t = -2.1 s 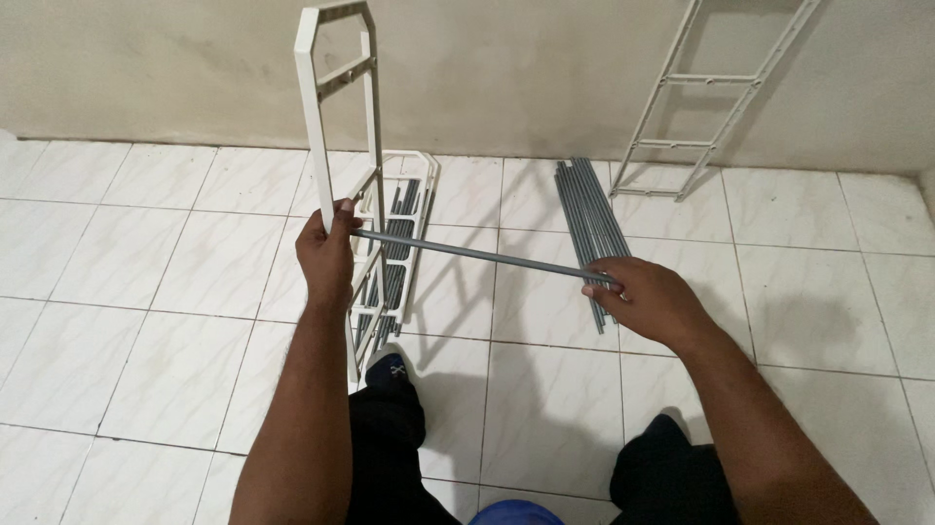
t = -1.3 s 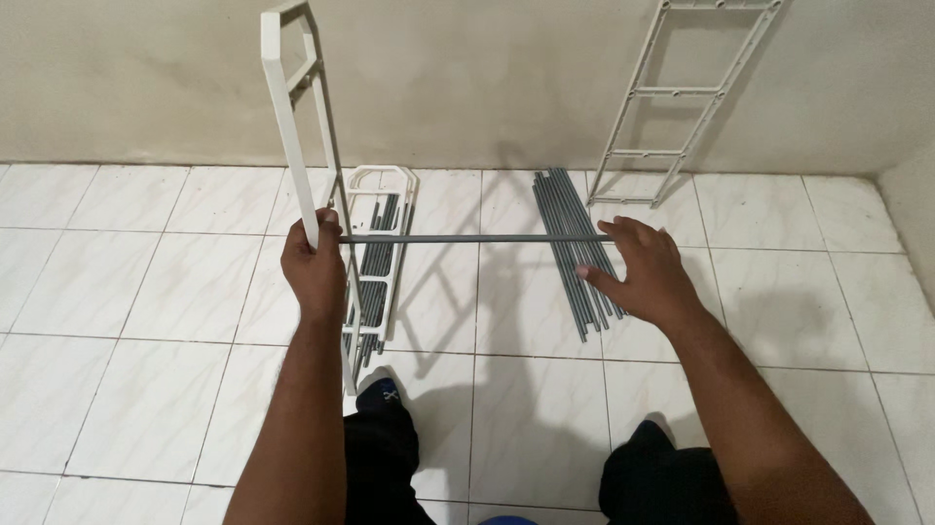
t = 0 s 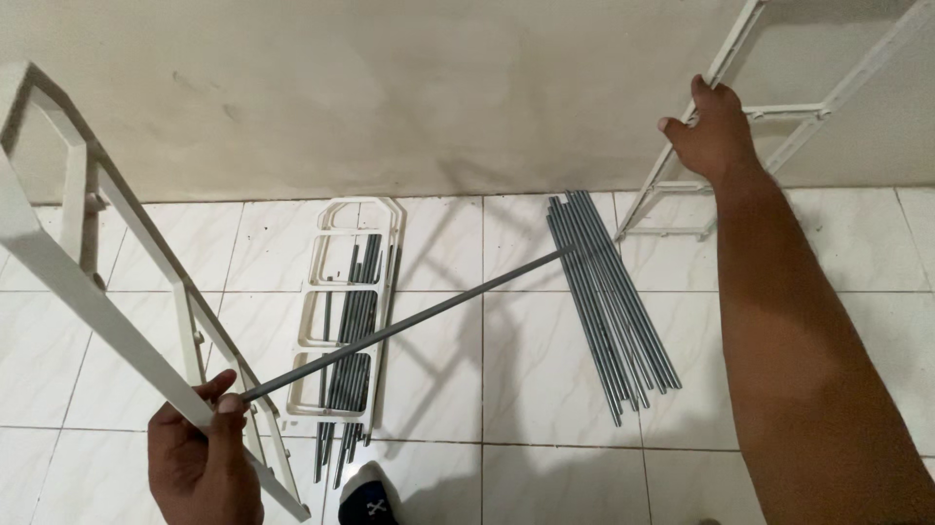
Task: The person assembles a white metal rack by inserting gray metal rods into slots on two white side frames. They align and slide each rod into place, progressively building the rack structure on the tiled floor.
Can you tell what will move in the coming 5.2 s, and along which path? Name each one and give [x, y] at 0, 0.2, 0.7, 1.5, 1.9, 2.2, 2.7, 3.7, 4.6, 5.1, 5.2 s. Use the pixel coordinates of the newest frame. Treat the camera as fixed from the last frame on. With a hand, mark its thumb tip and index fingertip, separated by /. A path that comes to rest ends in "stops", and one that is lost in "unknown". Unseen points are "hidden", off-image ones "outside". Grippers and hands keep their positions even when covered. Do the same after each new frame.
white rack side frame: [183, 321] [177, 322] [177, 326] [133, 377] [163, 365] [231, 346] [293, 327] [341, 347] outside [328, 416] [333, 415]
white rack side frame: [760, 111] [775, 110] [802, 131] [850, 479] [876, 483] outside outside outside outside stops
gray metal rod: [419, 316] [416, 307] [450, 322] [417, 365] [431, 374] [496, 403] [517, 428] [531, 443] [543, 443] [537, 468] [538, 471]
left hand: [227, 400]/[207, 394] [227, 393]/[206, 386] [220, 395]/[208, 381] [112, 426]/[116, 410] [141, 420]/[149, 408] [223, 398]/[224, 392] [284, 393]/[280, 358] [329, 392]/[298, 355] [190, 512]/outside [524, 506]/[506, 463] [526, 504]/[504, 476]
right hand: [663, 121]/[703, 75] [689, 114]/[705, 92] [792, 179]/[839, 161] outside [916, 392]/[903, 376] [848, 417]/[809, 380] [800, 405]/[767, 394] [780, 410]/[757, 407] stops

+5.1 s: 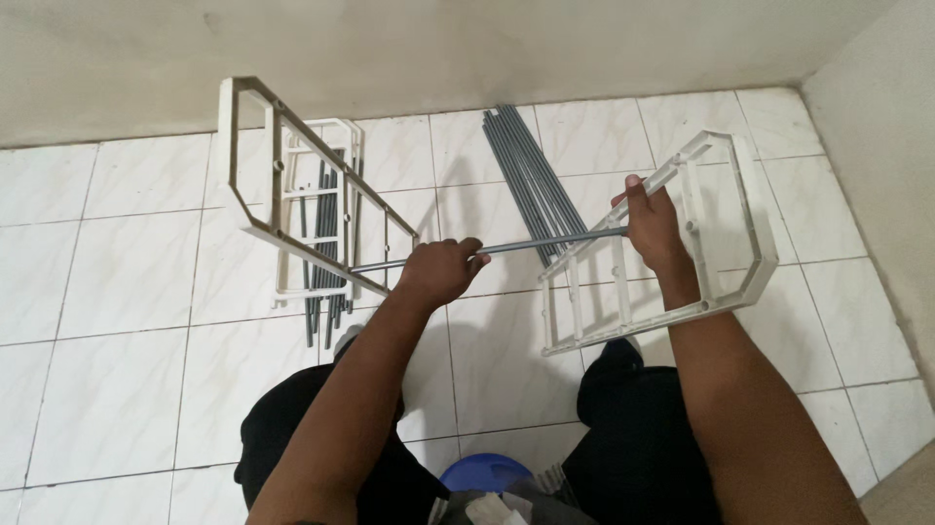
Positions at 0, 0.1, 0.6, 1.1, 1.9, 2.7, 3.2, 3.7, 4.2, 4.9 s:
white rack side frame: [345, 219] [347, 219] [345, 216] [342, 215] [280, 234] [278, 230] [283, 226] [278, 222] [256, 226] [252, 234]
white rack side frame: [640, 262] [640, 265] [652, 251] [641, 249] [607, 187] [614, 158] [602, 163] [585, 177] [584, 154] [608, 128]
gray metal rod: [494, 249] [494, 252] [498, 263] [487, 263] [452, 244] [448, 245] [453, 239] [450, 240] [438, 227] [436, 234]
left hand: [488, 259]/[473, 248] [489, 259]/[472, 258] [485, 270]/[465, 272] [482, 270]/[462, 270] [437, 254]/[416, 258] [435, 255]/[419, 255] [439, 250]/[423, 251] [439, 248]/[422, 246] [431, 236]/[418, 229] [427, 244]/[415, 239]
right hand: [633, 178]/[625, 190] [635, 179]/[626, 190] [637, 185]/[646, 188] [613, 245]/[619, 253] [659, 138]/[589, 176] [648, 137]/[612, 149] [642, 140]/[598, 159] [646, 139]/[584, 169] [664, 135]/[601, 164] [672, 156]/[617, 136]

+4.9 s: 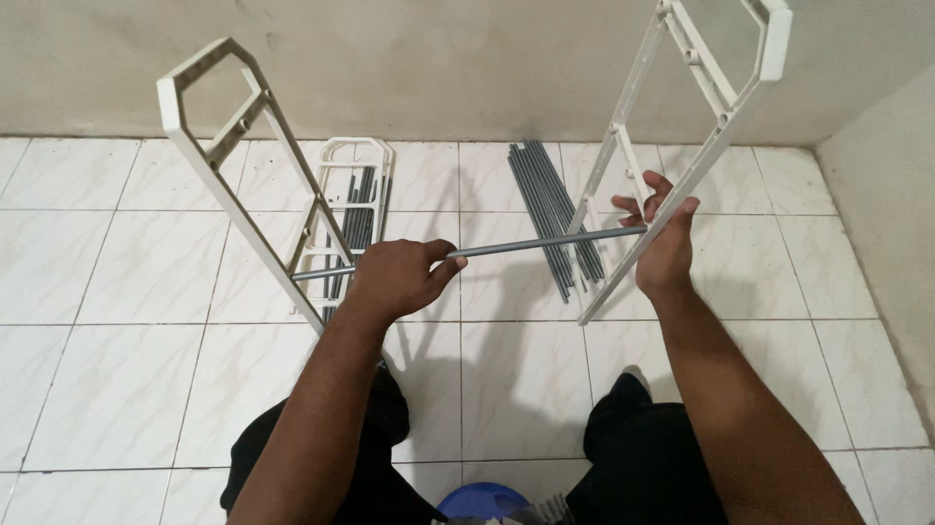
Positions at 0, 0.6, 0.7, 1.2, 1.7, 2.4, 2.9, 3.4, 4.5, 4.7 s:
white rack side frame: [299, 233] [296, 232] [295, 232] [301, 228] [297, 217] [328, 206] [385, 191] [400, 191] [418, 199] [416, 195]
white rack side frame: [638, 172] [625, 185] [617, 211] [646, 170] [632, 211] [650, 225] [678, 253] [683, 260] [686, 282] [688, 279]
gray metal rod: [469, 252] [465, 255] [464, 255] [471, 256] [465, 257] [491, 248] [525, 251] [531, 260] [537, 254] [536, 250]
left hand: [461, 260]/[447, 255] [459, 262]/[437, 271] [461, 262]/[434, 272] [464, 263]/[434, 277] [463, 265]/[434, 271] [493, 257]/[461, 260] [529, 260]/[502, 250] [530, 269]/[511, 257] [416, 241]/[374, 207] [391, 241]/[387, 227]
right hand: [699, 203]/[646, 180] [674, 197]/[625, 188] [667, 192]/[623, 204] [697, 223]/[648, 218] [682, 216]/[627, 212] [682, 212]/[660, 222] [685, 290]/[690, 263] [625, 324]/[636, 320] [605, 281]/[637, 307] [609, 278]/[641, 303]

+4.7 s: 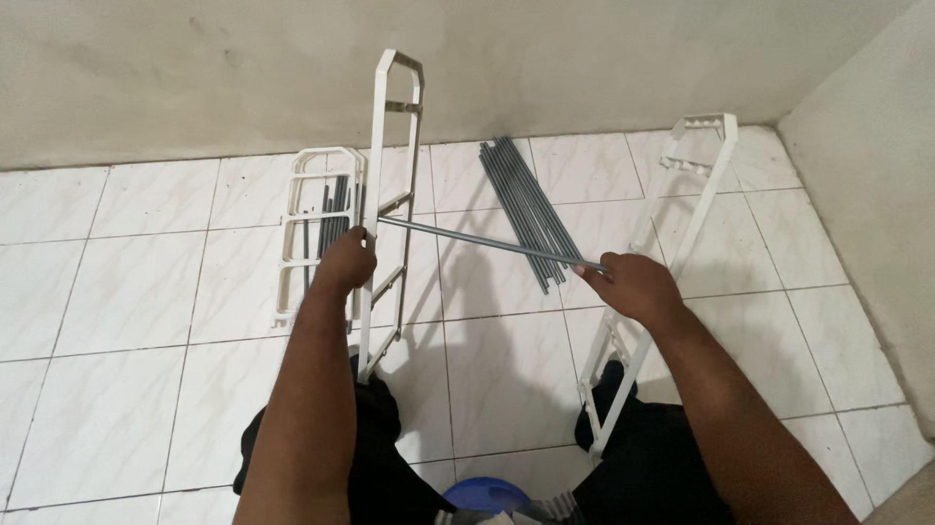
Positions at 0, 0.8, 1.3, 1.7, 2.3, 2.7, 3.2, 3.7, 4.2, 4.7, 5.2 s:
white rack side frame: [392, 204] [399, 215] [400, 213] [398, 211] [400, 211] [405, 209] [407, 210] [406, 211] [406, 211] [414, 209] [406, 189]
white rack side frame: [653, 262] [667, 253] [665, 252] [665, 244] [669, 241] [671, 237] [673, 234] [665, 220] [666, 217] [671, 217] [652, 213]
gray metal rod: [508, 246] [524, 278] [524, 276] [524, 272] [521, 274] [527, 271] [532, 270] [534, 265] [535, 262] [539, 260] [534, 255]
left hand: [371, 250]/[366, 237] [404, 268]/[391, 267] [401, 268]/[390, 269] [398, 265]/[385, 264] [402, 264]/[390, 265] [407, 265]/[395, 266] [413, 261]/[399, 257] [412, 264]/[402, 258] [418, 280]/[395, 270] [419, 288]/[393, 282] [471, 280]/[467, 265]
right hand: [578, 268]/[612, 289] [584, 306]/[606, 290] [797, 218]/[790, 221] [663, 273]/[656, 284] [664, 271]/[658, 272] [661, 334]/[679, 333] [578, 286]/[577, 264] [586, 280]/[577, 269] [580, 277]/[580, 247] [554, 280]/[562, 268] [534, 331]/[539, 323]

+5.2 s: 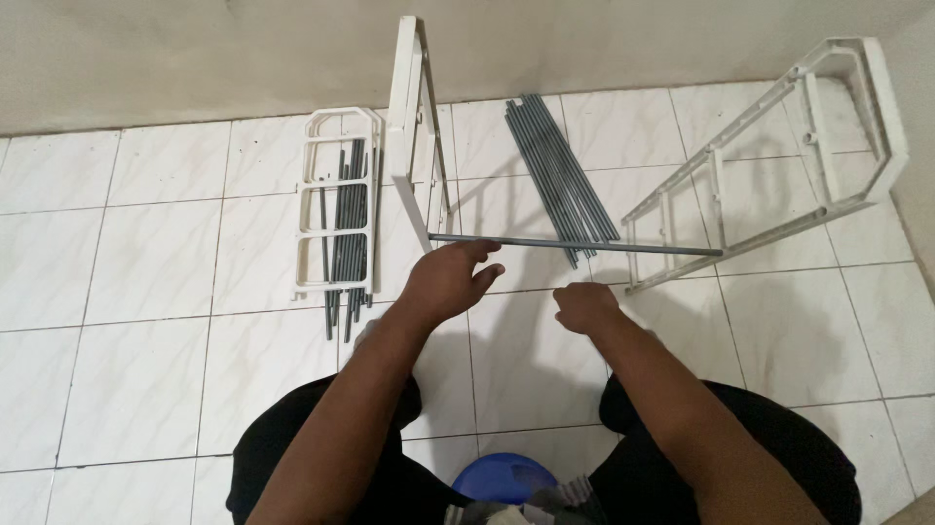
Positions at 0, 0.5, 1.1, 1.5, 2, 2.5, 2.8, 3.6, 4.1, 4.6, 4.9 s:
gray metal rod: hidden hidden [536, 194] [535, 207] [533, 216] [503, 247] [536, 281] [553, 256] [532, 240] [554, 238] [565, 243]
left hand: [497, 272]/[492, 252] [497, 247]/[496, 212] [507, 235]/[503, 213] [506, 241]/[503, 222] [502, 250]/[501, 231] [499, 256]/[492, 231] [494, 268]/[486, 234] [486, 264]/[470, 262] [484, 250]/[466, 257] [488, 254]/[470, 254] [500, 259]/[482, 254]
right hand: [562, 315]/[567, 305] [563, 308]/[573, 291] [566, 296]/[576, 282] [563, 295]/[568, 293] [552, 301]/[566, 289] [564, 307]/[565, 299] [612, 317]/[614, 317] [683, 242]/[684, 240] [675, 231]/[674, 205] [832, 207]/[861, 185] [809, 221]/[820, 195]

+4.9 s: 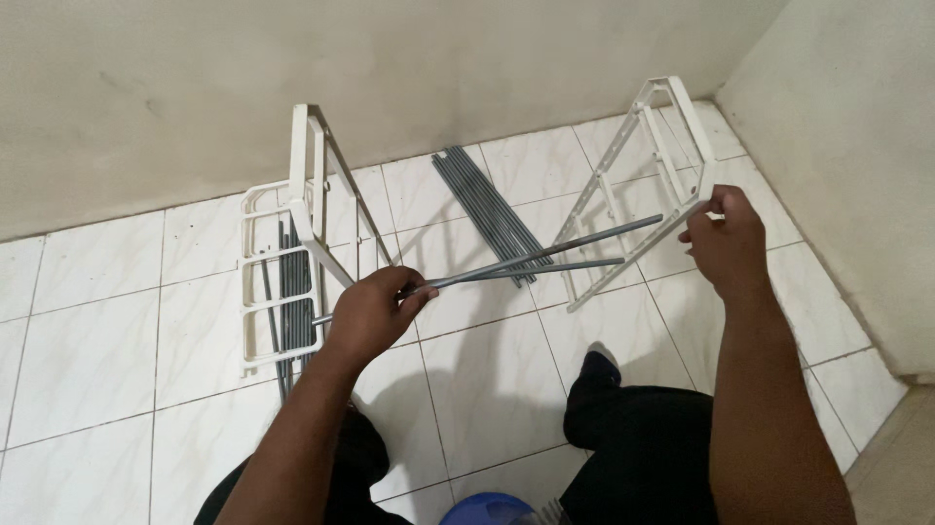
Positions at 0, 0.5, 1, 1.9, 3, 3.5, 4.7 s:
gray metal rod: [492, 268] [507, 263] [508, 270] [502, 259] [487, 240] [483, 243] [478, 231]
left hand: [435, 292]/[420, 290] [447, 290]/[433, 293] [448, 293]/[435, 298] [447, 276]/[431, 282] [447, 248]/[429, 251] [459, 251]/[443, 260] [469, 239]/[449, 238]
right hand: [699, 217]/[704, 194] [689, 230]/[686, 197] [686, 228]/[685, 195] [690, 224]/[689, 199] [683, 221]/[686, 208] [683, 222]/[683, 201] [676, 230]/[676, 206]

